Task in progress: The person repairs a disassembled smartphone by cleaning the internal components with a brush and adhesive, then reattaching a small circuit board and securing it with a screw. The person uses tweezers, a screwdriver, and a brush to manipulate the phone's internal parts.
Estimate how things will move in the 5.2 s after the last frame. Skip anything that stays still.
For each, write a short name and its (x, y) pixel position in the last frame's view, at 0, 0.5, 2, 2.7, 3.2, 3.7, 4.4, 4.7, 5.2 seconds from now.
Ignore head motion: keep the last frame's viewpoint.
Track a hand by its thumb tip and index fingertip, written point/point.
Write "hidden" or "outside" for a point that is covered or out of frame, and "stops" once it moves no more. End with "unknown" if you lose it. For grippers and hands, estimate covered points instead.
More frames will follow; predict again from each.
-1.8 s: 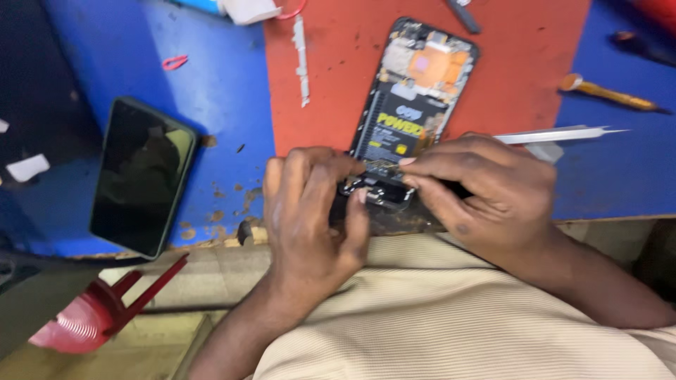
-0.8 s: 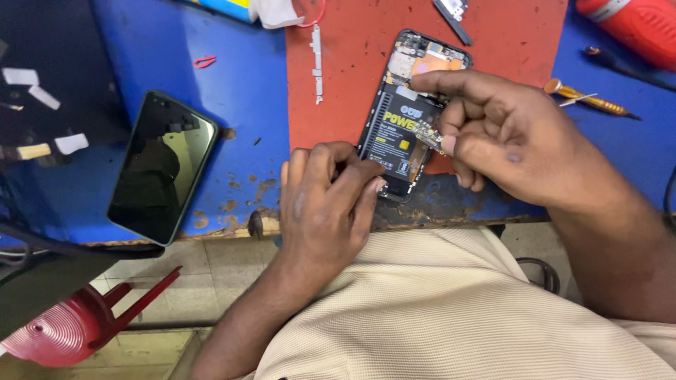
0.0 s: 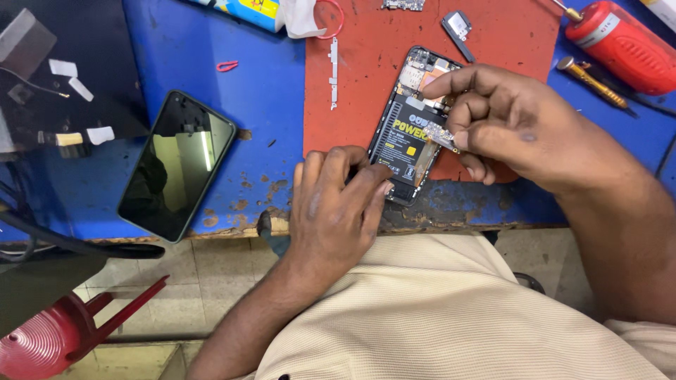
disassembled smartphone: (416, 125) (418, 126) (380, 134) stops
small circuit board: (441, 137) (524, 144) (488, 118) stops
metal tweezers: (525, 139) (503, 152) stops
purple toothbrush: hidden hidden (489, 236) (409, 204) (226, 296) (221, 293) (238, 272) (440, 250) (512, 251)
yellow spray can: hidden hidden hidden (232, 246) (191, 323) (198, 321) (200, 285) (235, 237) hidden
left hand: (384, 188)/(388, 170) (382, 183)/(382, 168) (267, 145)/(256, 133) (253, 240)/(208, 241) (217, 305)/(162, 317) (222, 309)/(176, 311) (221, 274)/(156, 282) (252, 230)/(216, 217) (252, 224)/(235, 208)
right hand: (473, 142)/(429, 94) (524, 150)/(528, 137) (504, 214)/(495, 210) (430, 213)/(416, 198) (251, 303)/(223, 290) (243, 293)/(219, 287) (285, 278)/(263, 263) (463, 268)/(447, 247) (529, 248)/(536, 239)

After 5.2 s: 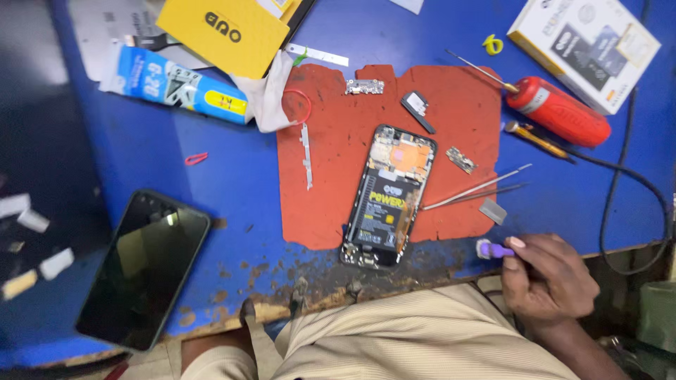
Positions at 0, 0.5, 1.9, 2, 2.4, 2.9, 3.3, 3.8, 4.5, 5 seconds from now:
disassembled smartphone: (388, 196) (388, 196) (404, 141) (406, 141) (420, 141) (416, 143) (413, 142) (411, 145) (408, 145) (404, 147)
purple toothbrush: (501, 251) (520, 235) (405, 217) (408, 216) (411, 216) (411, 219) (410, 218) (416, 220) (482, 216) (522, 181)
left hand: (235, 226)/(215, 209) (227, 252)/(216, 238) (362, 213)/(349, 151) (363, 211)/(353, 154) (353, 210)/(367, 161) (353, 209)/(367, 163) (351, 209)/(365, 162) (350, 209)/(365, 162) (355, 214)/(359, 168) (344, 205)/(350, 175)
right hand: (517, 248)/(524, 238) (529, 238)/(542, 226) (444, 227)/(441, 212) (445, 229)/(444, 213) (446, 233)/(443, 217) (443, 234)/(438, 216) (448, 233)/(439, 216) (440, 231)/(436, 214) (499, 218)/(503, 208) (536, 207)/(539, 198)

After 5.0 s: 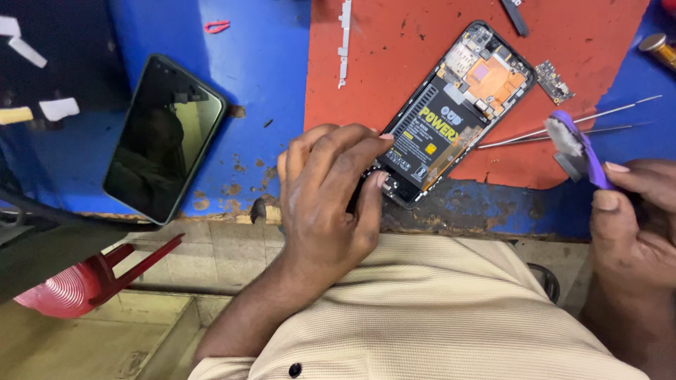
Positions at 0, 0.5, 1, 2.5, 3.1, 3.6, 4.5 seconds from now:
disassembled smartphone: (450, 114) (450, 113) (463, 112) (414, 95) (424, 95) stops
small circuit board: (553, 82) (553, 82) (553, 82) (553, 82) (552, 84) (497, 122) (407, 182)
metal tweezers: (565, 129) (565, 129) (565, 129) (622, 124) (631, 125) (641, 126) (641, 126)
purple toothbrush: (591, 165) (589, 168) (675, 149) outside stops
left hand: (375, 174)/(384, 141) (370, 172)/(386, 134) (367, 168)/(364, 149) (426, 201)/(377, 152) (352, 189)/(370, 181) (354, 185)/(373, 168) (374, 186)/(396, 160)
right hand: (604, 197)/(611, 187) (601, 200)/(603, 190) (672, 187)/outside (641, 151)/(655, 145) (565, 115)/(572, 93) (495, 183)/(486, 173) (436, 192)/(422, 181)

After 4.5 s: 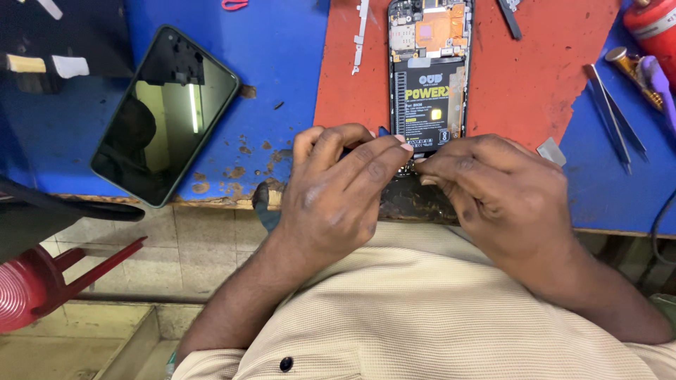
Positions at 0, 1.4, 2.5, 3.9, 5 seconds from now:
small circuit board: (415, 164) (418, 163) (432, 144) (426, 152) (431, 154)
left hand: (380, 171)/(405, 142) (390, 172)/(405, 154) (378, 163)/(400, 146) (406, 163)/(405, 143) (410, 164)/(414, 142)
right hand: (438, 176)/(428, 164) (443, 168)/(435, 158) (459, 144)/(458, 125) (446, 152)/(450, 144) (449, 150)/(460, 149)

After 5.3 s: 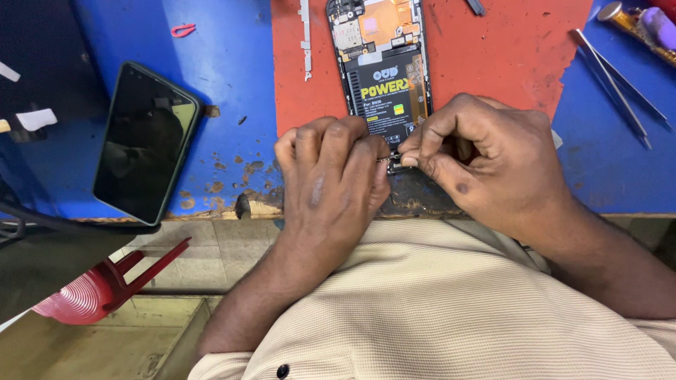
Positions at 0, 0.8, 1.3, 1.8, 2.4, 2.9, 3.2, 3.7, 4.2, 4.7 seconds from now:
left hand: (384, 168)/(379, 142) (376, 168)/(370, 144) (365, 168)/(364, 146) (370, 171)/(366, 151) (371, 172)/(367, 154) (369, 171)/(367, 153) (369, 170)/(367, 152) (370, 168)/(364, 148) (368, 169)/(367, 154) (372, 173)/(368, 156)
right hand: (423, 149)/(432, 145) (395, 161)/(400, 141) (391, 161)/(390, 141) (395, 162)/(396, 143) (396, 161)/(394, 144) (395, 158)/(397, 146) (396, 155)/(393, 145) (393, 156)/(392, 138) (394, 155)/(395, 139) (397, 158)/(399, 144)

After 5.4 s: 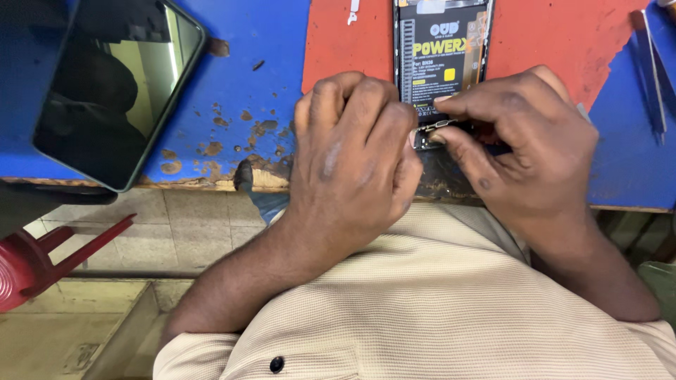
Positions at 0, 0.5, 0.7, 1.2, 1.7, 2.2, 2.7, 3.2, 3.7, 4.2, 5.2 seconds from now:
disassembled smartphone: (441, 57) (439, 61) (439, 60) (443, 61) (444, 59) (447, 58) (447, 57) (449, 55) (449, 57) (447, 56) (457, 39)
left hand: (408, 143)/(402, 120) (410, 133)/(416, 102) (410, 133)/(416, 103) (411, 137)/(414, 117) (413, 134)/(411, 122) (412, 137)/(417, 122) (411, 141)/(418, 124) (411, 146)/(421, 126) (411, 145)/(419, 126) (411, 141)/(419, 121) (412, 149)/(415, 130)
right hand: (436, 127)/(454, 110) (460, 115)/(471, 98) (463, 115)/(469, 97) (455, 124)/(460, 106) (437, 127)/(462, 106) (442, 127)/(459, 108) (442, 127)/(455, 108) (435, 130)/(451, 111) (442, 124)/(454, 117) (434, 136)/(455, 80) (438, 137)/(452, 113)

